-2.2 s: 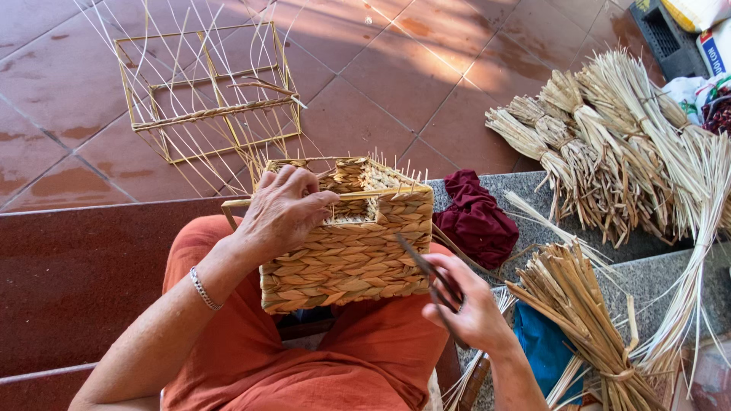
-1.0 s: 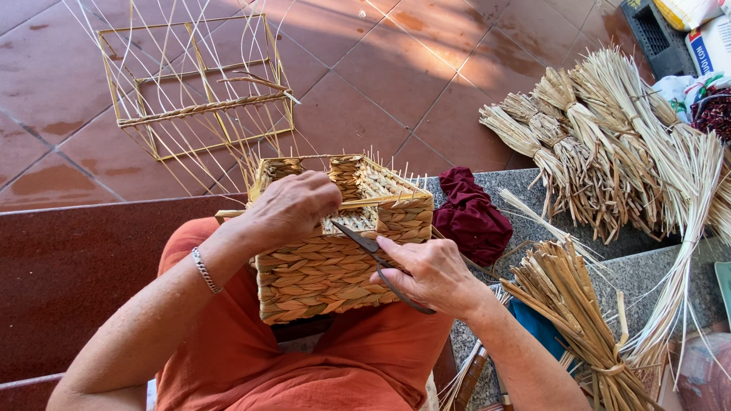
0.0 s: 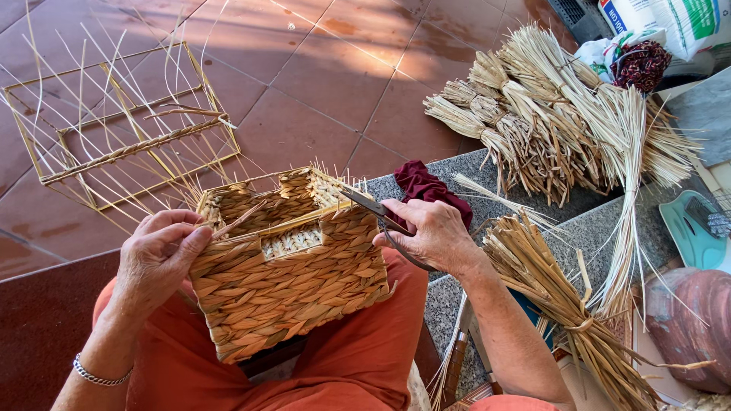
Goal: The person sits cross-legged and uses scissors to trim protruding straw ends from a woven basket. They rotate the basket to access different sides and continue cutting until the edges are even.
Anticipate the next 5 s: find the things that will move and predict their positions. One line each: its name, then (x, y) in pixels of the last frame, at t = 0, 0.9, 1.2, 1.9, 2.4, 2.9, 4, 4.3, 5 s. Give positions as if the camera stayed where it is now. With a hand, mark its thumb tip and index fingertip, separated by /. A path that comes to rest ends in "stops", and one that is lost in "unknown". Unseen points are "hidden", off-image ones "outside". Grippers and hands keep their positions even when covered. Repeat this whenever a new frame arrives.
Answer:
woven straw basket: (290, 265) (273, 262) (268, 260) (283, 257) (286, 255) (282, 255) (202, 206) (166, 210) (58, 247)
black metal scissors: (386, 217) (324, 256) (318, 259) (374, 275) (348, 286) (331, 283) (289, 231) (324, 203) (257, 210)
left hand: (205, 238)/(205, 231) (217, 218)/(220, 214) (188, 217)/(181, 199) (267, 272)/(274, 250) (270, 281)/(283, 253) (269, 289)/(279, 253) (274, 288)/(234, 217) (156, 282)/(113, 216) outside
right hand: (376, 241)/(387, 203) (320, 290)/(321, 237) (318, 295)/(318, 244) (364, 302)/(374, 258) (343, 314)/(352, 267) (329, 308)/(327, 267) (282, 246)/(286, 212) (322, 190)/(317, 180) (243, 199)/(246, 193)

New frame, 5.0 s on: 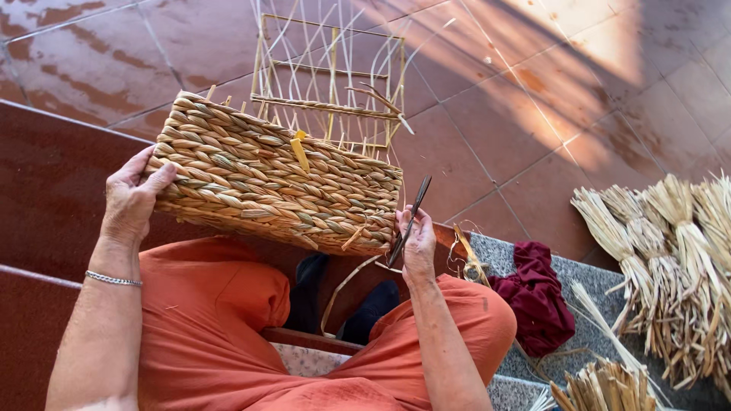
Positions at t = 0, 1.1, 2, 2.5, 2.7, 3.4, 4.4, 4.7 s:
woven straw basket: (278, 175) (194, 176) (200, 178) (199, 177) (200, 177) (189, 185) (197, 180) (191, 177)
black metal scissors: (410, 223) (325, 178) (321, 182) (318, 182) (316, 186) (272, 172) (241, 149) (247, 145)
left hand: (175, 156)/(170, 133) (277, 177)/(276, 167) (288, 178)/(289, 173) (285, 177)/(287, 170) (286, 171)/(288, 165) (218, 135)/(215, 139) (225, 106)/(222, 107) (211, 84)/(212, 93)
right hand: (409, 208)/(408, 201) (321, 196)/(323, 162) (322, 201)/(310, 169) (318, 202)/(312, 170) (318, 202)/(310, 171) (280, 193)/(268, 158) (220, 160)/(225, 124) (233, 165)/(236, 123)

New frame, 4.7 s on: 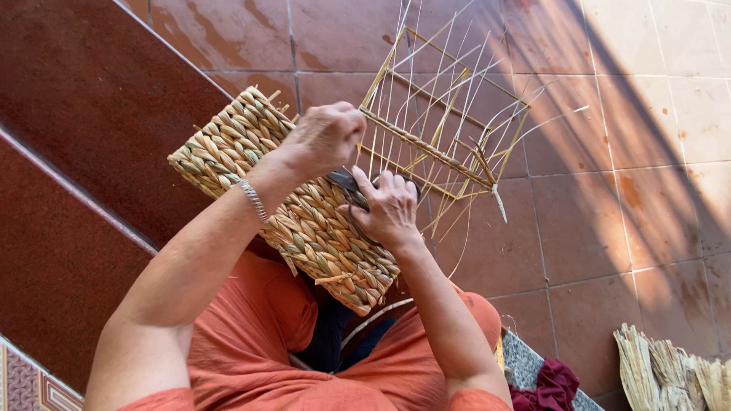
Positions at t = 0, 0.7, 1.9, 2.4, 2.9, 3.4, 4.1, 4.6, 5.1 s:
black metal scissors: (356, 191) (327, 192) (312, 190) (285, 180) (309, 185) (303, 232) (295, 234) (296, 239) (288, 237)
left hand: (357, 128)/(353, 135) (305, 159)/(296, 158) (282, 145)/(279, 151) (278, 141)/(273, 141) (222, 131)/(221, 128) (247, 211)/(251, 208) (252, 215)/(253, 215) (182, 198)/(186, 200) (182, 220)/(189, 217)
right hand: (334, 205)/(355, 163) (312, 212)/(320, 172) (298, 210)/(305, 169) (265, 200)/(274, 154) (298, 209)/(308, 168) (304, 260)/(301, 220) (297, 260)/(290, 222) (299, 264)/(293, 226) (281, 261)/(287, 227)

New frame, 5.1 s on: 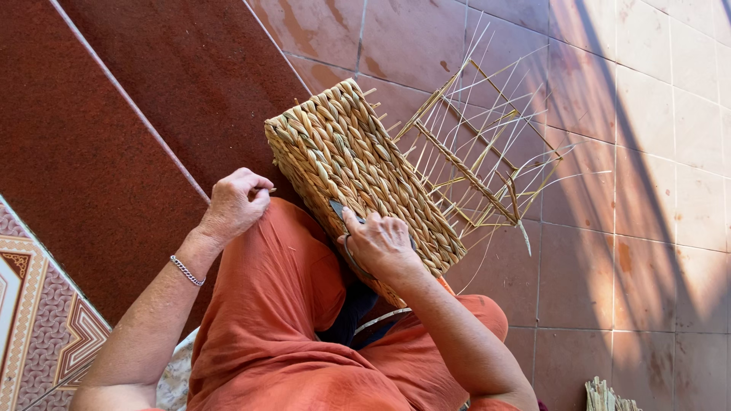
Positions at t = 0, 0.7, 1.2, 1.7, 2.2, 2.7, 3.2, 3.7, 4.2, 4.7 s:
woven straw basket: (363, 191) (363, 191) (363, 191) (363, 191) (364, 189) (368, 189) (366, 190) (375, 193) (380, 196) (381, 195)
black metal scissors: (349, 221) (395, 241) (365, 238) (358, 239) (401, 267) (393, 273) (416, 273) (440, 293) (415, 272) (410, 273)
left hand: (271, 181)/(277, 181) (345, 250)/(359, 237) (342, 234)/(341, 227) (347, 248)/(344, 244) (353, 241)/(362, 234) (366, 249)/(369, 246) (343, 244)/(344, 242) (386, 276)/(389, 269) (403, 248)/(405, 245) (403, 257)/(403, 256)
right hand: (340, 242)/(349, 212) (386, 264)/(397, 227) (363, 263)/(364, 230) (350, 257)/(355, 223) (392, 290)/(401, 255) (384, 298)/(390, 266) (402, 295)/(419, 261) (425, 312)/(445, 282) (401, 294)/(417, 263) (393, 290)/(413, 260)

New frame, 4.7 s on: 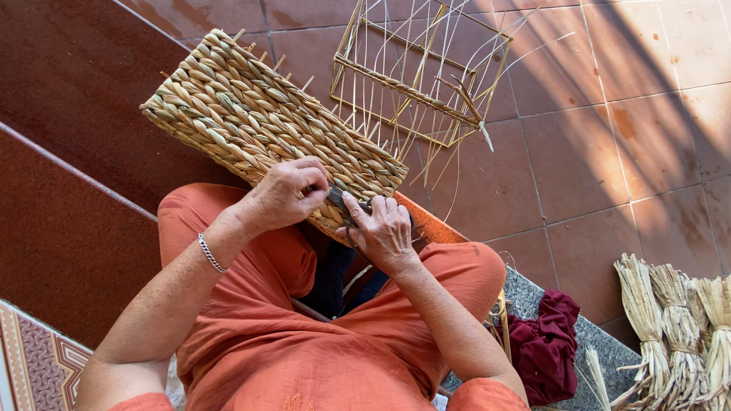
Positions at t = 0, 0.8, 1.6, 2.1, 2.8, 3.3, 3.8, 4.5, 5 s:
black metal scissors: (351, 208) (347, 210) (371, 215) (376, 216) (362, 200) (338, 191) (338, 196) (346, 204) (393, 244)
left hand: (323, 192)/(322, 191) (335, 194)/(334, 193) (326, 172)/(319, 178) (321, 171)/(320, 176) (326, 184)/(325, 178) (317, 167)/(314, 164) (315, 170)/(315, 169) (295, 158)/(295, 159) (328, 236)/(333, 222)
right hand: (340, 231)/(347, 194) (339, 226)/(338, 191) (366, 240)/(375, 203) (369, 239)/(379, 201) (354, 223)/(362, 184) (334, 217)/(335, 178) (335, 220)/(332, 183) (341, 227)/(347, 189) (383, 269)/(392, 227)

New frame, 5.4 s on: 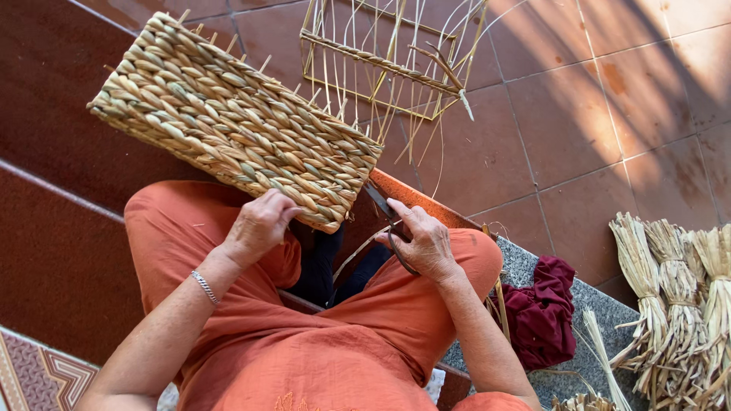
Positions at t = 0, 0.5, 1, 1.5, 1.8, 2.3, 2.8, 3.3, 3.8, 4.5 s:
woven straw basket: (235, 121) (235, 125) (235, 125) (235, 125) (235, 125) (240, 119) (251, 120) (237, 126) (229, 138) (225, 138)
black metal scissors: (391, 217) (361, 247) (327, 237) (328, 236) (373, 246) (381, 257) (392, 236) (404, 181) (394, 193) (393, 191)
left hand: (297, 209)/(289, 207) (280, 210)/(276, 209) (283, 213)/(280, 215) (283, 215)/(281, 218) (295, 237)/(292, 236) (345, 228)/(342, 220) (364, 215)/(360, 210) (340, 231)/(350, 207) (324, 254)/(336, 229) (323, 254)/(335, 229)
right hand: (378, 238)/(392, 199) (347, 261)/(346, 222) (325, 233)/(310, 238) (323, 232)/(313, 243) (374, 250)/(365, 228) (380, 257)/(377, 241) (389, 230)/(385, 217) (395, 178)/(390, 164) (382, 200)/(372, 178) (378, 197)/(375, 178)

